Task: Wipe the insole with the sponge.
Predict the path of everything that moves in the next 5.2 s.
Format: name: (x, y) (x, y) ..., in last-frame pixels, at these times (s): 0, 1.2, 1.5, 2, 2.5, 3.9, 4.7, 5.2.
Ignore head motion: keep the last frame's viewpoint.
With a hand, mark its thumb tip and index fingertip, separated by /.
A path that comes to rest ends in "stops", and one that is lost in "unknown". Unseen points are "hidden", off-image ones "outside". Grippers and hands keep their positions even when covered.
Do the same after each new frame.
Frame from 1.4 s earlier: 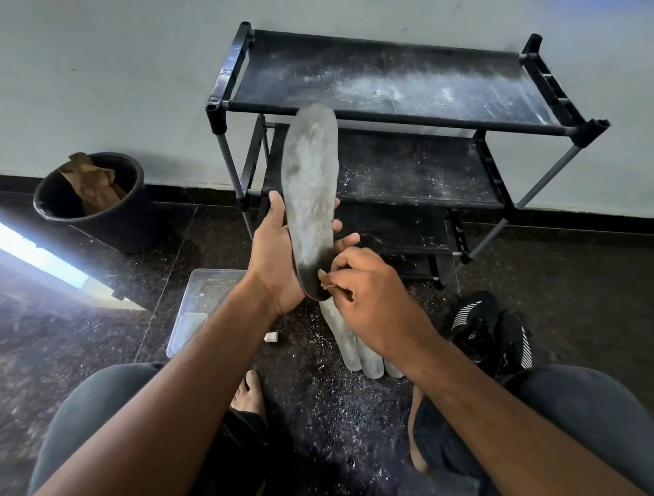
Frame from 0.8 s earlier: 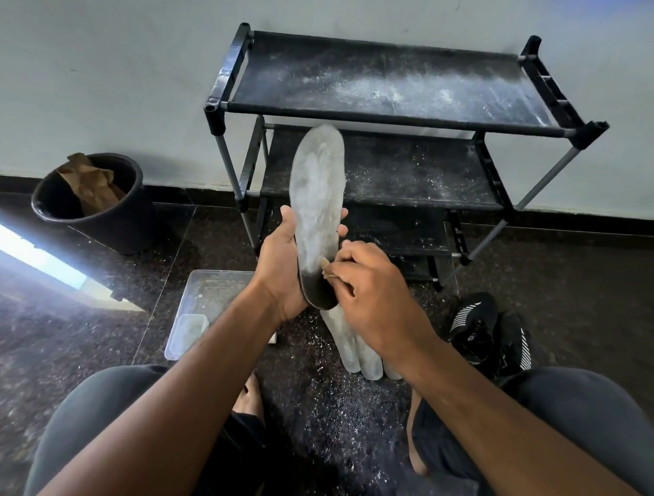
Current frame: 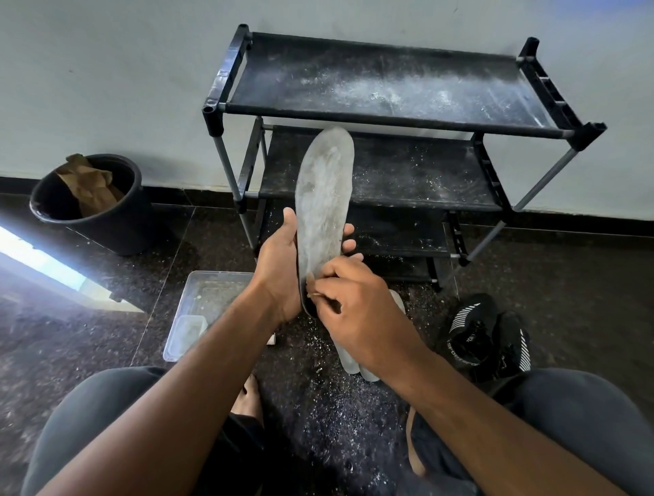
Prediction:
dusty grey insole: (322, 220) (333, 226) (310, 227) (310, 230) (330, 240) (329, 246) (315, 238) (323, 237)
small brown sponge: (312, 283) (325, 268) (313, 280) (306, 286) (316, 278) (318, 276) (302, 293) (318, 278)
left hand: (289, 211)/(350, 228) (303, 213)/(362, 238) (277, 198)/(344, 221) (275, 200)/(348, 226) (296, 210)/(361, 244) (304, 215)/(362, 246) (284, 208)/(347, 234) (289, 206)/(352, 238)
right hand: (318, 290)/(313, 294) (328, 271)/(322, 268) (319, 284)/(313, 282) (313, 287)/(306, 287) (319, 281)/(315, 281) (321, 275)/(315, 277) (304, 297)/(301, 298) (319, 280)/(316, 282)

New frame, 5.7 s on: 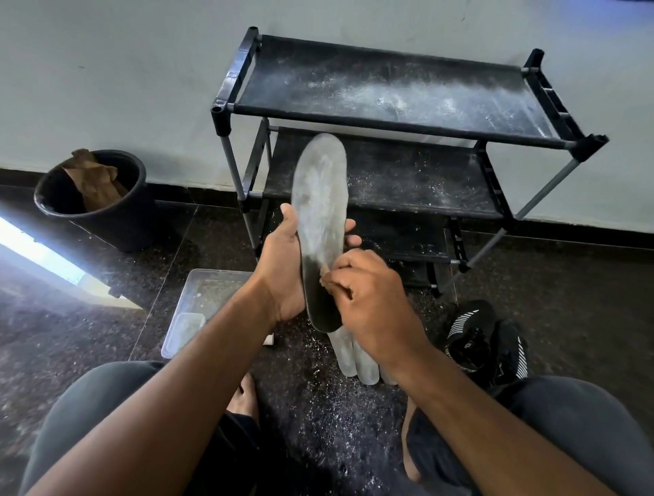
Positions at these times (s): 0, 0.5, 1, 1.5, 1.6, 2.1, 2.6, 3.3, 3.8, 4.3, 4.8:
dusty grey insole: (321, 232) (323, 235) (330, 240) (329, 243) (329, 243) (331, 248) (324, 243) (322, 240) (337, 250) (332, 250) (332, 254)
small brown sponge: (325, 275) (333, 277) (347, 256) (325, 279) (323, 280) (334, 268) (327, 275) (317, 291) (339, 263) (324, 269) (328, 273)
left hand: (287, 202)/(351, 233) (286, 209)/(350, 238) (296, 210)/(361, 244) (293, 209)/(353, 244) (294, 212)/(353, 245) (305, 213)/(361, 244) (289, 209)/(347, 242) (288, 212)/(337, 226) (322, 225)/(365, 241) (320, 221)/(361, 239) (323, 226)/(363, 243)
right hand: (327, 279)/(325, 283) (342, 282)/(337, 286) (349, 258)/(345, 266) (328, 285)/(322, 287) (325, 285)/(320, 288) (341, 271)/(334, 272) (329, 280)/(327, 289) (318, 292)/(314, 282) (340, 262)/(338, 257) (328, 272)/(323, 268) (331, 272)/(327, 268)

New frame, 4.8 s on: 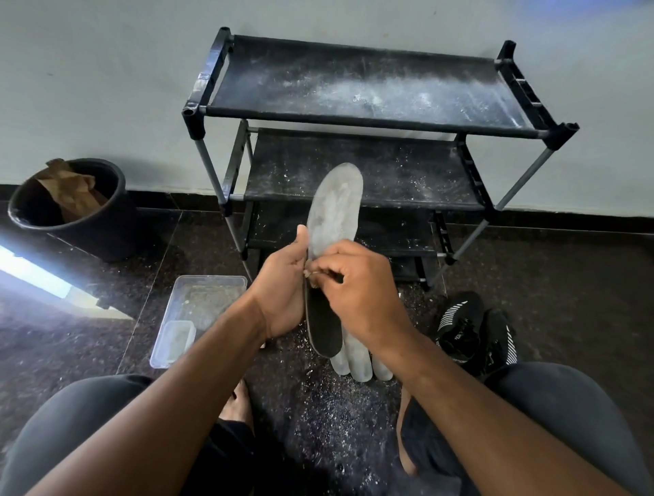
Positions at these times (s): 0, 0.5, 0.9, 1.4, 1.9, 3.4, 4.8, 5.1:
dusty grey insole: (314, 254) (317, 244) (313, 253) (310, 250) (309, 256) (307, 258) (314, 267) (310, 261)
small brown sponge: (310, 273) (303, 283) (309, 275) (293, 294) (311, 268) (324, 278) (322, 265) (314, 270)
left hand: (303, 226)/(344, 241) (286, 216)/(335, 234) (297, 225)/(342, 244) (270, 207)/(335, 235) (286, 221)/(333, 240) (277, 214)/(331, 235) (295, 225)/(340, 241) (297, 224)/(344, 240)
right hand: (312, 272)/(308, 268) (306, 281)/(301, 281) (314, 271)/(309, 271) (296, 296)/(290, 297) (315, 277)/(311, 280) (325, 268)/(323, 254) (326, 266)/(320, 270) (319, 269)/(313, 268)

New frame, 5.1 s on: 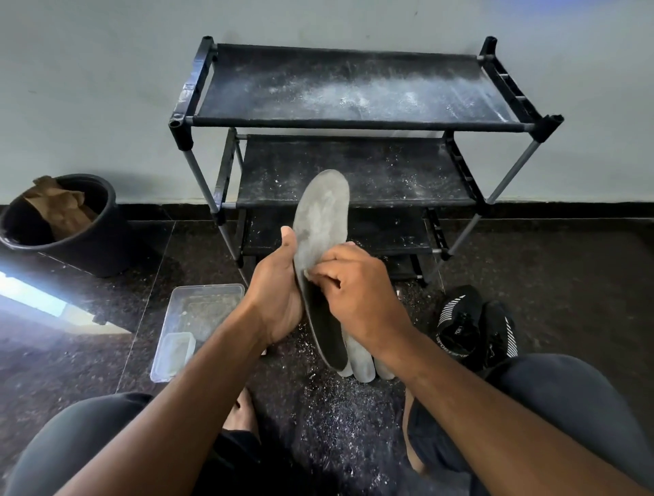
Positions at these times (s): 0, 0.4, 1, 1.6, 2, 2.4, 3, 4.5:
dusty grey insole: (306, 266) (305, 265) (314, 287) (297, 268) (294, 265) (315, 277) (310, 270) (321, 293)
small brown sponge: (310, 274) (306, 279) (305, 267) (294, 299) (293, 294) (318, 270) (319, 268) (330, 262)
left hand: (290, 229)/(338, 243) (291, 229)/(340, 243) (301, 232)/(342, 246) (284, 228)/(332, 237) (280, 228)/(331, 235) (296, 234)/(344, 241) (289, 231)/(336, 236) (276, 226)/(321, 246)
right hand: (315, 273)/(309, 272) (311, 277)/(305, 273) (309, 265)/(305, 264) (295, 297)/(292, 293) (291, 292)/(290, 291) (322, 264)/(320, 269) (321, 265)/(316, 268) (335, 261)/(333, 268)

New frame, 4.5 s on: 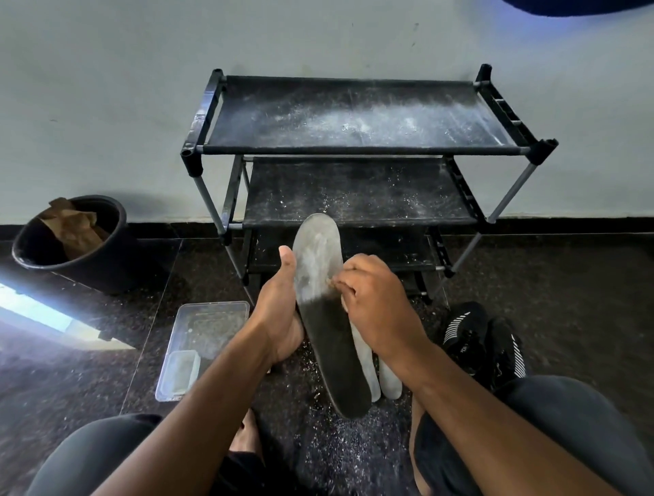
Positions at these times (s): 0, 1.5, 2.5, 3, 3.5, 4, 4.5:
dusty grey insole: (325, 314) (320, 313) (322, 312) (315, 305) (312, 310) (316, 321) (327, 322)
small brown sponge: (334, 283) (327, 282) (321, 282) (308, 287) (312, 291) (304, 299) (313, 289)
left hand: (282, 249)/(325, 267) (285, 244)/(326, 261) (288, 245)/(333, 261) (276, 240)/(332, 257) (279, 241)/(331, 261) (285, 243)/(339, 263) (300, 251)/(349, 268)
right hand: (339, 283)/(337, 289) (330, 281)/(326, 285) (327, 281)/(325, 284) (313, 290)/(310, 278) (319, 305)/(307, 296) (308, 299)/(301, 295) (317, 288)/(312, 285)

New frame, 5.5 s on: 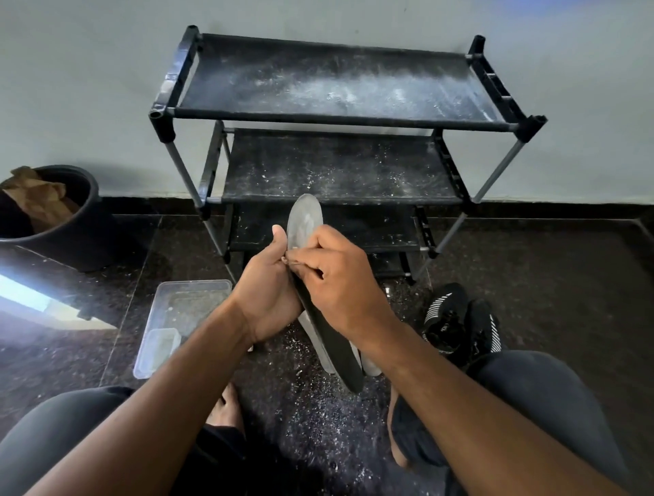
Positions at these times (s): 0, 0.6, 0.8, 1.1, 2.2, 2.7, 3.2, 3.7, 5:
dusty grey insole: (308, 297) (295, 292) (296, 300) (304, 298) (304, 295) (297, 295) (285, 300) (283, 293) (288, 291)
small brown sponge: (288, 260) (280, 268) (281, 282) (292, 255) (308, 265) (298, 261) (285, 280) (285, 279) (282, 267)
left hand: (279, 228)/(328, 244) (265, 221)/(319, 239) (269, 220)/(321, 243) (274, 219)/(332, 241) (270, 219)/(325, 240) (262, 212)/(316, 232) (252, 211)/(310, 233) (247, 211)/(306, 230) (243, 213)/(307, 228)
right hand: (292, 257)/(288, 253) (285, 271)/(279, 262) (283, 277)/(275, 273) (296, 258)/(293, 249) (317, 265)/(310, 273) (302, 268)/(296, 264) (288, 284)/(284, 281) (288, 276)/(286, 277) (287, 267)/(285, 266)

